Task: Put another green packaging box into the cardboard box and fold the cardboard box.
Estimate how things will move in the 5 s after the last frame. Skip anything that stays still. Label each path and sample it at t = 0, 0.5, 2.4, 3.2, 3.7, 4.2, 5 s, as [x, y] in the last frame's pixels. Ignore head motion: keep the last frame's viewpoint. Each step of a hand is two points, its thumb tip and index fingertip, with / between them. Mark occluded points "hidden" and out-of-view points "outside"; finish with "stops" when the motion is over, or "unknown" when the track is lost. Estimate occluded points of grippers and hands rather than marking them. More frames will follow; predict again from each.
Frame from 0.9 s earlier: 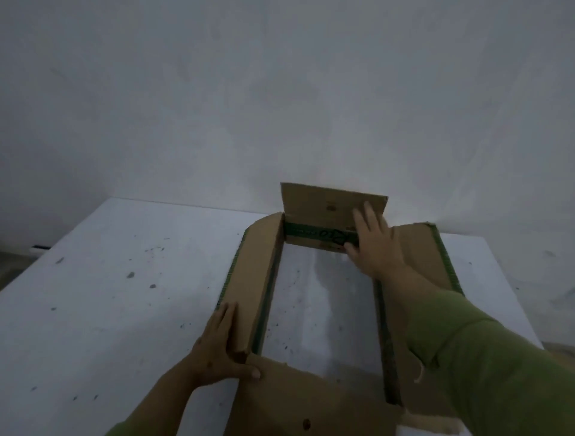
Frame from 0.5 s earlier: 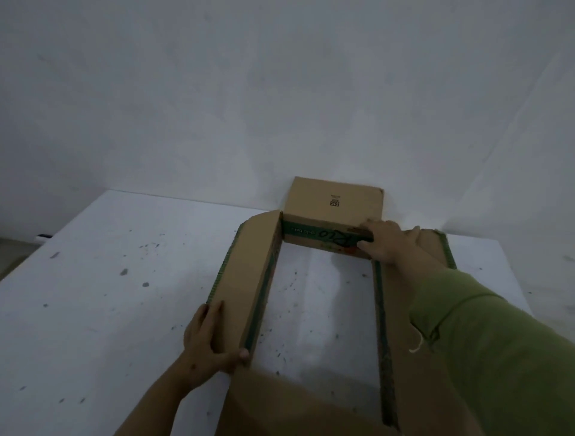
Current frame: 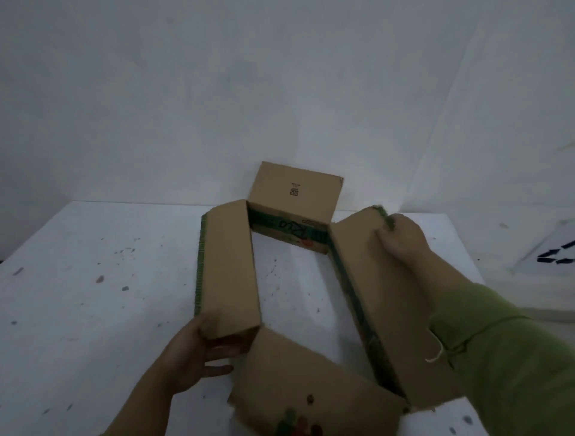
brown cardboard box marked PICO: [314, 301] [318, 312] [318, 269] [326, 321] [325, 314] [321, 301] [324, 312]
left hand: [213, 307]/[223, 318] [275, 282]/[295, 297] [199, 270]/[248, 274] [303, 301]/[285, 277] [312, 249]/[306, 230] [313, 231]/[307, 215] [312, 303]/[300, 288]
right hand: [379, 228]/[384, 229] [339, 249]/[339, 245] [384, 222]/[385, 222] [331, 300]/[335, 275] [319, 249]/[321, 239] [322, 233]/[321, 222] [334, 302]/[342, 285]

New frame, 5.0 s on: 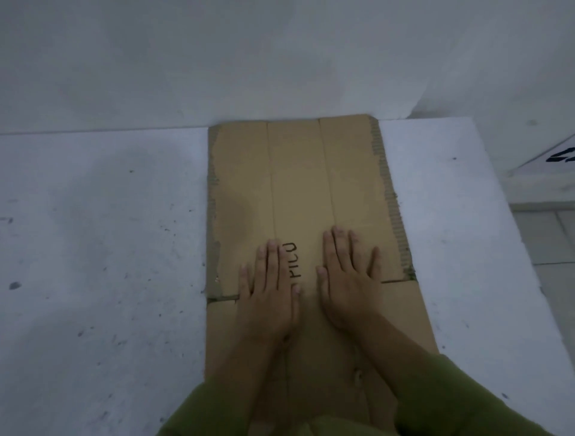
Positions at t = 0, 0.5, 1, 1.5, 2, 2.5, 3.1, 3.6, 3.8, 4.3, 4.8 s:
brown cardboard box marked PICO: [310, 283] [310, 291] [317, 299] [321, 311] [343, 378] outside outside outside outside outside [512, 296]
left hand: [293, 279]/[275, 252] [301, 288]/[281, 251] [305, 362]/[283, 324] [236, 336]/[210, 309] [230, 387]/[226, 341] outside outside outside outside [556, 305]/[544, 285] [479, 294]/[473, 279]
right hand: [322, 268]/[331, 240] [321, 270]/[330, 236] [334, 347]/[343, 308] [397, 328]/[429, 303] [452, 368]/[454, 353] outside outside outside outside outside [552, 296]/[542, 289]

